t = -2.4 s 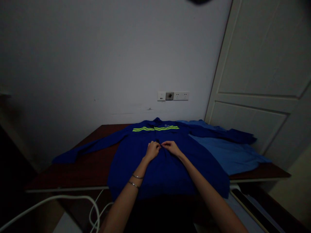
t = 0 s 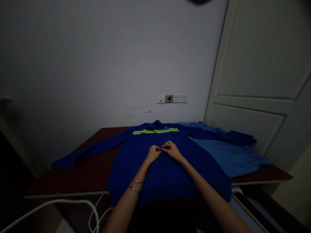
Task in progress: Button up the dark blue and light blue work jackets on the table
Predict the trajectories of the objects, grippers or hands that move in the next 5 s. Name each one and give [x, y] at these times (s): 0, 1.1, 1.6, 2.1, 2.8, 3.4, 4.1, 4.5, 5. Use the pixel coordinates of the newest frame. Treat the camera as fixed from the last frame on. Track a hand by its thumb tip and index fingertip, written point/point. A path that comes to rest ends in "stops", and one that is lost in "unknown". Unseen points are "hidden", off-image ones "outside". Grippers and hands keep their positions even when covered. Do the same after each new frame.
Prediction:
left hand: [161, 151]/[162, 150] [160, 152]/[162, 149] [161, 149]/[158, 144] [159, 146]/[157, 142] [156, 146]/[156, 145] [155, 155]/[160, 155] [163, 166]/[164, 165] [162, 156]/[162, 157] [162, 157]/[163, 157]
right hand: [163, 148]/[162, 148] [164, 149]/[162, 145] [162, 154]/[162, 147] [160, 149]/[161, 144] [158, 169]/[158, 168] [171, 158]/[166, 157] [174, 156]/[170, 154] [172, 153]/[168, 151] [169, 152]/[165, 149]

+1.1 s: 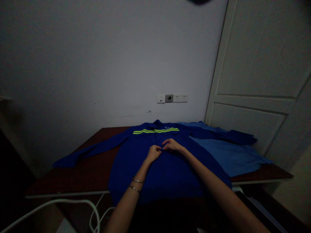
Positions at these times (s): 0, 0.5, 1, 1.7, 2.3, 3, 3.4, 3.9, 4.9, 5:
left hand: [160, 152]/[163, 149] [161, 149]/[159, 144] [159, 145]/[157, 142] [156, 146]/[157, 144] [156, 155]/[160, 155] [164, 166]/[165, 164] [162, 156]/[163, 157] stops
right hand: [164, 149]/[162, 145] [163, 154]/[163, 147] [161, 149]/[161, 144] [158, 168]/[158, 167] [171, 158]/[166, 157] [174, 156]/[170, 154] [172, 152]/[169, 150] [170, 152]/[166, 149] [167, 156]/[165, 151] [166, 156]/[165, 151]

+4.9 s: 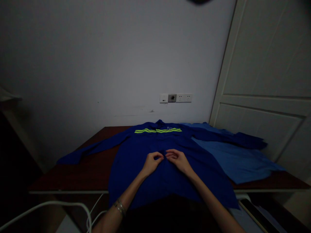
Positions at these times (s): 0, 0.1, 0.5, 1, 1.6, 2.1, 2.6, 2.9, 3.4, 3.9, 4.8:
left hand: [163, 158]/[164, 158] [163, 158]/[164, 158] [163, 158]/[164, 158] [163, 158]/[163, 160] [161, 159]/[162, 162] [161, 160]/[162, 162] [162, 159]/[162, 161] [161, 158]/[162, 160] [161, 157]/[161, 160] [171, 184]/[170, 182] [172, 184]/[175, 184]
right hand: [168, 158]/[166, 152] [167, 158]/[166, 153] [167, 158]/[164, 153] [167, 159]/[162, 154] [167, 158]/[165, 152] [166, 158]/[167, 152] [166, 157]/[167, 152] [166, 176]/[164, 173] [166, 184]/[160, 183] [177, 159]/[176, 156] [178, 157]/[177, 154]

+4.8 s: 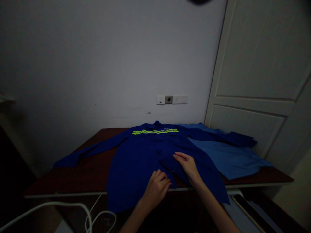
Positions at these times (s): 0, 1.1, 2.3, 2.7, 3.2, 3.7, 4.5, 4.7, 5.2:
left hand: [169, 183]/[171, 183] [163, 156]/[164, 158] [163, 156]/[164, 159] [164, 156]/[165, 159] [162, 152]/[163, 156] [160, 154]/[160, 157] [164, 152]/[165, 152] stops
right hand: [174, 156]/[173, 153] [169, 152]/[168, 150] [169, 155]/[167, 148] [168, 155]/[166, 149] [167, 155]/[163, 148] [166, 152]/[164, 145] [169, 151]/[165, 149] [167, 150]/[168, 147] [166, 149]/[168, 148]

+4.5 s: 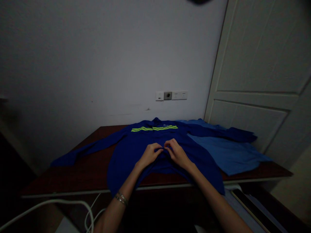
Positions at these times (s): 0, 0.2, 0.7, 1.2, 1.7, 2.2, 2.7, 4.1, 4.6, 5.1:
dark blue work jacket with reflective stripes: [162, 153] [162, 154] [162, 155] [162, 155] [162, 153] [160, 151] [159, 151] [152, 149] [152, 150] [156, 149]
left hand: [163, 150]/[165, 149] [161, 149]/[163, 148] [162, 150]/[165, 149] [162, 149]/[165, 149] [134, 137]/[134, 137] [120, 141]/[115, 147] [123, 139]/[119, 139] [67, 159]/[66, 158] unknown
right hand: [168, 148]/[164, 147] [167, 147]/[167, 144] [165, 146]/[167, 145] [166, 148]/[169, 144] [194, 145]/[194, 144] [193, 141]/[198, 144] [193, 136]/[195, 137] [153, 141]/[155, 141] [155, 142]/[156, 142] [160, 139]/[162, 140]

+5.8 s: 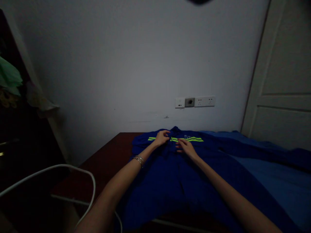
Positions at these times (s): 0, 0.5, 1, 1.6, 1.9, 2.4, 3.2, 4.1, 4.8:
dark blue work jacket with reflective stripes: [177, 167] [179, 170] [180, 172] stops
left hand: [168, 139]/[170, 133] [175, 149]/[176, 145] [177, 152]/[178, 153] [166, 143]/[165, 144] [166, 144]/[165, 145] [170, 146]/[170, 146] [173, 152]/[173, 147] stops
right hand: [179, 142]/[177, 140] [178, 150]/[177, 145] [177, 152]/[177, 148] [180, 149]/[178, 146] [180, 149]/[177, 146] [179, 150]/[177, 147] [176, 150]/[176, 149] stops

